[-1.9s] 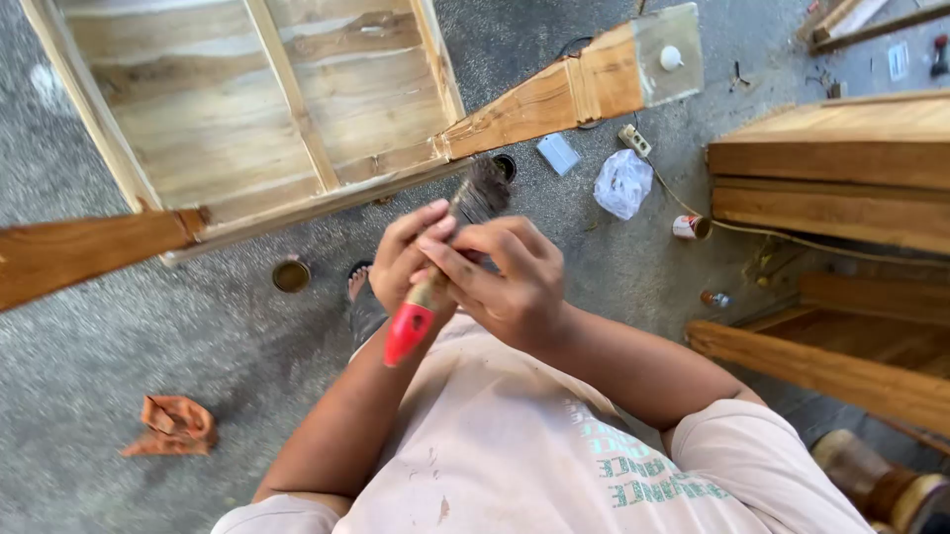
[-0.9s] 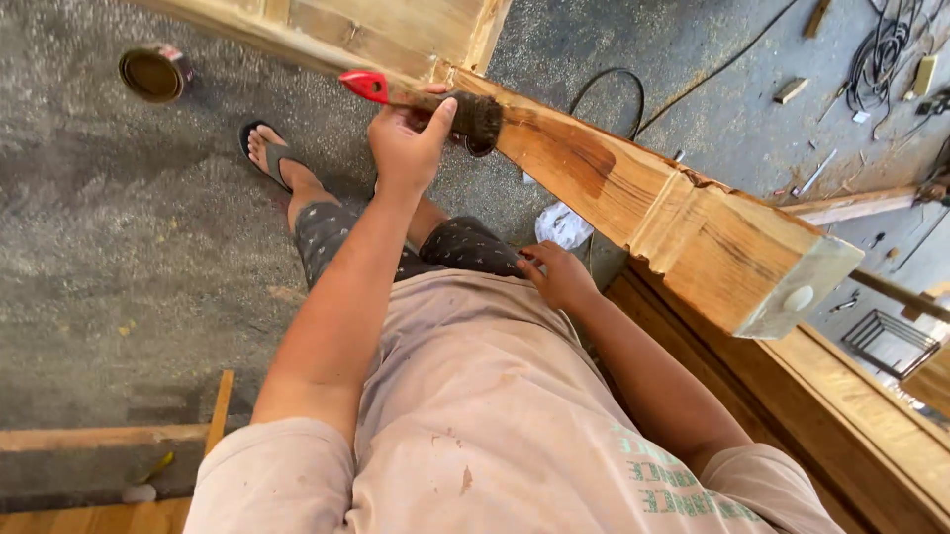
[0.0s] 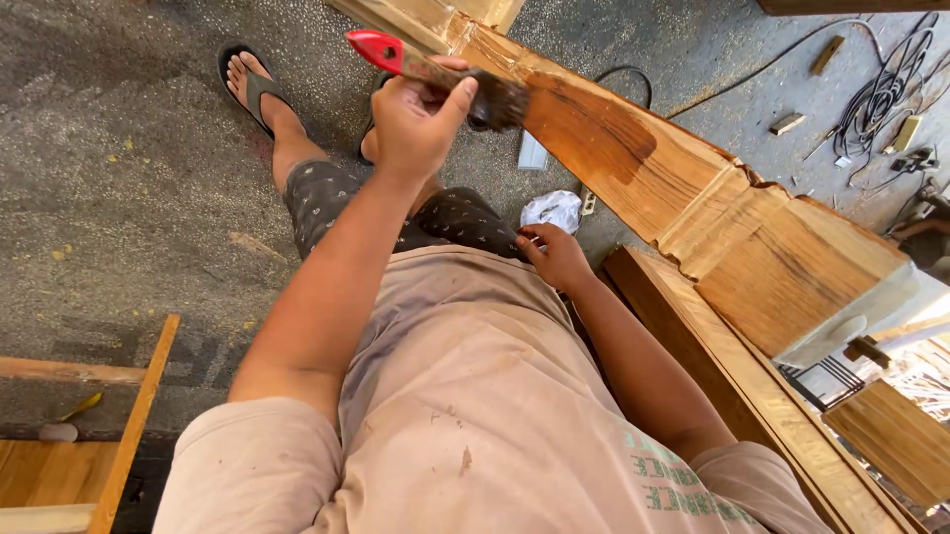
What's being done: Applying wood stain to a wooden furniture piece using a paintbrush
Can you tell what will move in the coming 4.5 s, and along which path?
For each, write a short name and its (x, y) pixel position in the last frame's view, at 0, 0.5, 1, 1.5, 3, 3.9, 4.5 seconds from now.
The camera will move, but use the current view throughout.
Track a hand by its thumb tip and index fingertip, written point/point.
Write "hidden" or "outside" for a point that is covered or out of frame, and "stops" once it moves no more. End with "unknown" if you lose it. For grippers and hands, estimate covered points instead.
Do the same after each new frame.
paintbrush with red-tipped wooden handle: (442, 77) (468, 42) outside outside outside outside outside
left hand: (469, 90)/(464, 65) (502, 58)/(498, 31) (548, 19)/outside (587, 14)/outside outside outside outside
right hand: (521, 242)/(524, 235) (521, 239)/(524, 231) (524, 236)/(524, 229) (523, 236)/(524, 232) (530, 236)/(531, 237) (531, 229)/(531, 231) (531, 226)/(533, 228)

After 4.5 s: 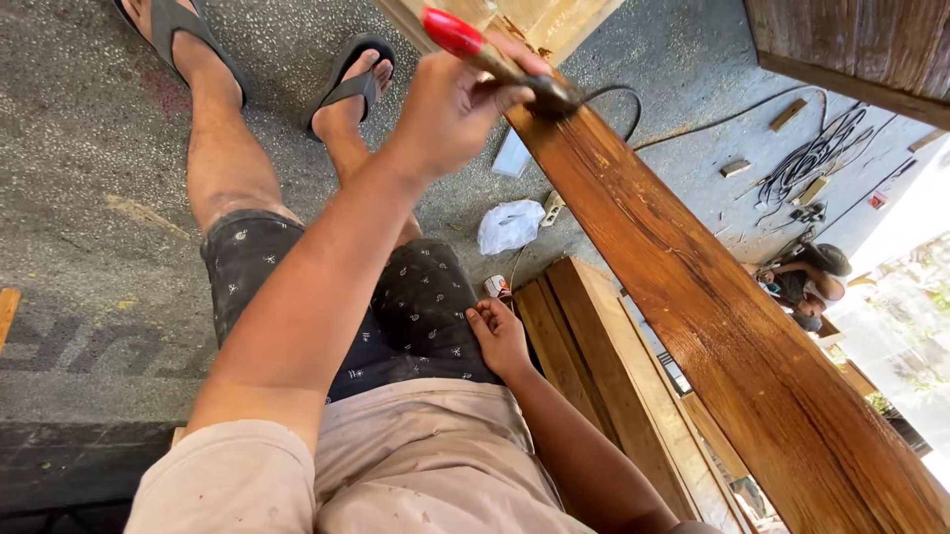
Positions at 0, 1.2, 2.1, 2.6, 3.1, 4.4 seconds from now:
paintbrush with red-tipped wooden handle: (505, 68) (578, 57) outside (543, 21) (553, 82) (506, 14)
left hand: (527, 86)/(538, 68) (603, 91)/(604, 52) outside (568, 41)/(575, 17) (590, 125)/(593, 86) (531, 37)/(533, 9)

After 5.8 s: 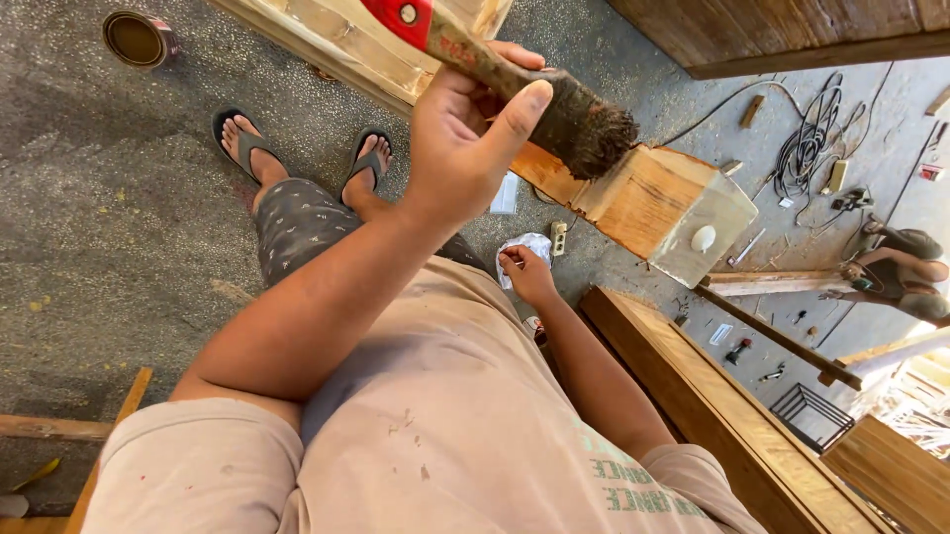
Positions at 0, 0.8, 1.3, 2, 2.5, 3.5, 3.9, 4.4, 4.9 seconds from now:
paintbrush with red-tipped wooden handle: (502, 77) (486, 62) (459, 63) (464, 102) (455, 112) (452, 112) (442, 111) (472, 36) (530, 65)
left hand: (540, 102)/(532, 69) (514, 78)/(506, 51) (489, 84)/(481, 60) (504, 126)/(492, 97) (493, 131)/(482, 104) (492, 127)/(480, 103) (490, 131)/(474, 103) (496, 47)/(489, 27) (572, 94)/(554, 53)
right hand: (502, 259)/(503, 256) (506, 256)/(505, 252) (506, 253)/(505, 250) (506, 249)/(504, 246) (506, 247)/(505, 245) (506, 245)/(506, 242) (502, 244)/(501, 238) (503, 239)/(503, 235) (502, 236)/(500, 230)

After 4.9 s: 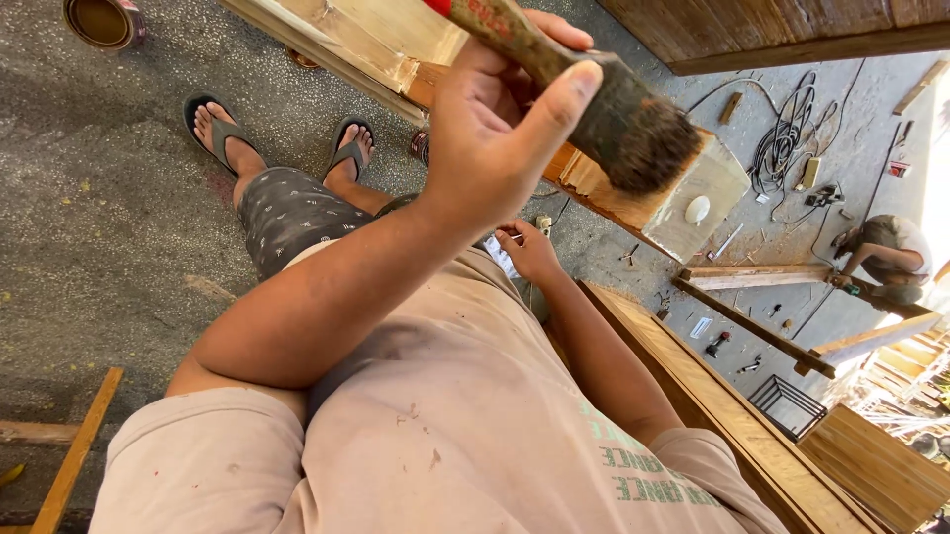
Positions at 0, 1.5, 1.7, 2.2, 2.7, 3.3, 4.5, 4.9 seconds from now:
paintbrush with red-tipped wooden handle: (549, 62) (515, 95) (470, 153) (479, 164) (463, 137) (509, 97) (552, 60) (531, 32)
left hand: (591, 91)/(575, 50) (559, 114)/(554, 78) (512, 174)/(497, 134) (527, 188)/(509, 148) (518, 161)/(499, 118) (566, 122)/(550, 79) (583, 79)/(570, 53) (558, 48)/(537, 23)
right hand: (500, 237)/(498, 231) (501, 234)/(500, 231) (501, 235)/(503, 230) (507, 235)/(517, 251) (505, 239)/(505, 233) stops

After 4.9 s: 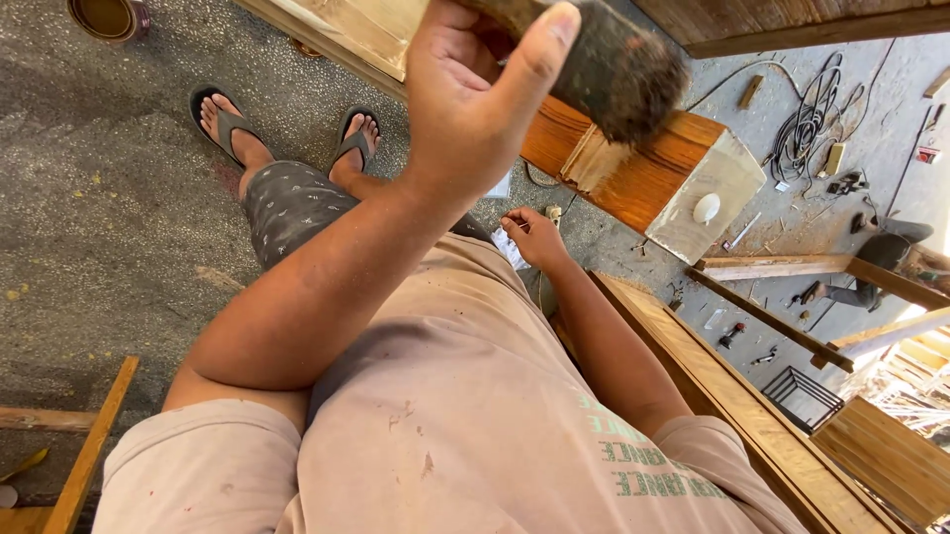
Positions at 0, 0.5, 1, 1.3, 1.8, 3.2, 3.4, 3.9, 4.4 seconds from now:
paintbrush with red-tipped wooden handle: (531, 15) (533, 16) (525, 57) (494, 66) (459, 96) (536, 23) outside outside (590, 13)
left hand: (560, 33)/(539, 6) (562, 34)/(548, 3) (555, 75)/(544, 44) (541, 89)/(526, 51) (519, 125)/(499, 83) (580, 54)/(569, 11) (589, 18)/outside (603, 10)/outside (644, 50)/outside
right hand: (506, 224)/(506, 224) (505, 224)/(505, 224) (504, 225)/(504, 223) (505, 224)/(504, 223) (506, 225)/(506, 222) (517, 232)/(519, 231) (519, 235)/(520, 233) (536, 251)/(536, 249) (520, 239)/(520, 235)

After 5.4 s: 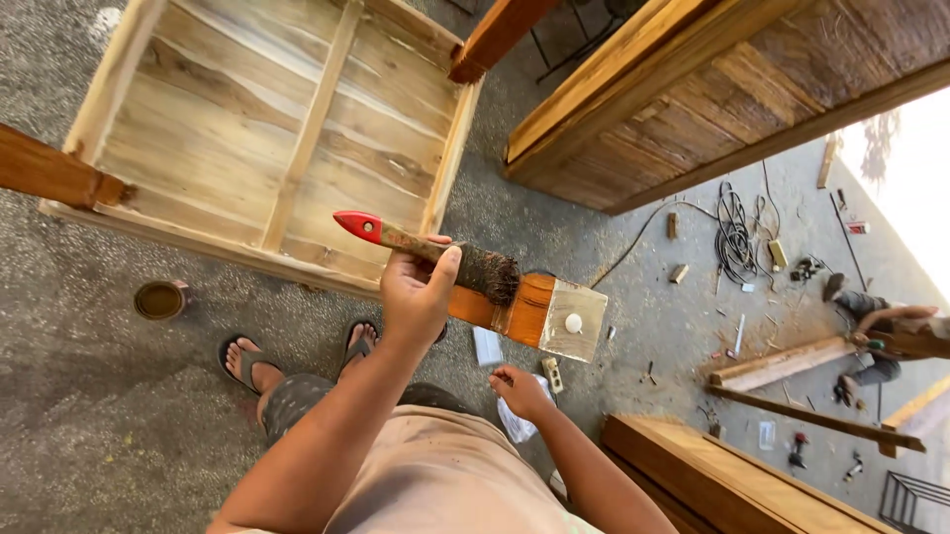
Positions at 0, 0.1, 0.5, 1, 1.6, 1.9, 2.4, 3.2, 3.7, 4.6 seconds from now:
paintbrush with red-tipped wooden handle: (427, 251) (429, 256) (430, 256) (427, 254) (434, 265) (426, 272) (448, 244) (463, 215) (446, 244) (451, 377)
left hand: (457, 254)/(452, 245) (457, 258)/(452, 253) (457, 251)/(450, 247) (465, 262)/(446, 245) (466, 271)/(449, 254) (458, 281)/(445, 263) (470, 249)/(461, 232) (495, 221)/(482, 209) (475, 248)/(459, 233) (486, 365)/(483, 357)
right hand: (491, 381)/(492, 381) (495, 381)/(495, 380) (509, 360)/(497, 383) (526, 430)/(527, 430) (529, 430)/(531, 429) (528, 432)/(531, 431) (527, 435)/(530, 435) (526, 434)/(531, 436) (529, 430)/(532, 431) (524, 418)/(527, 421)

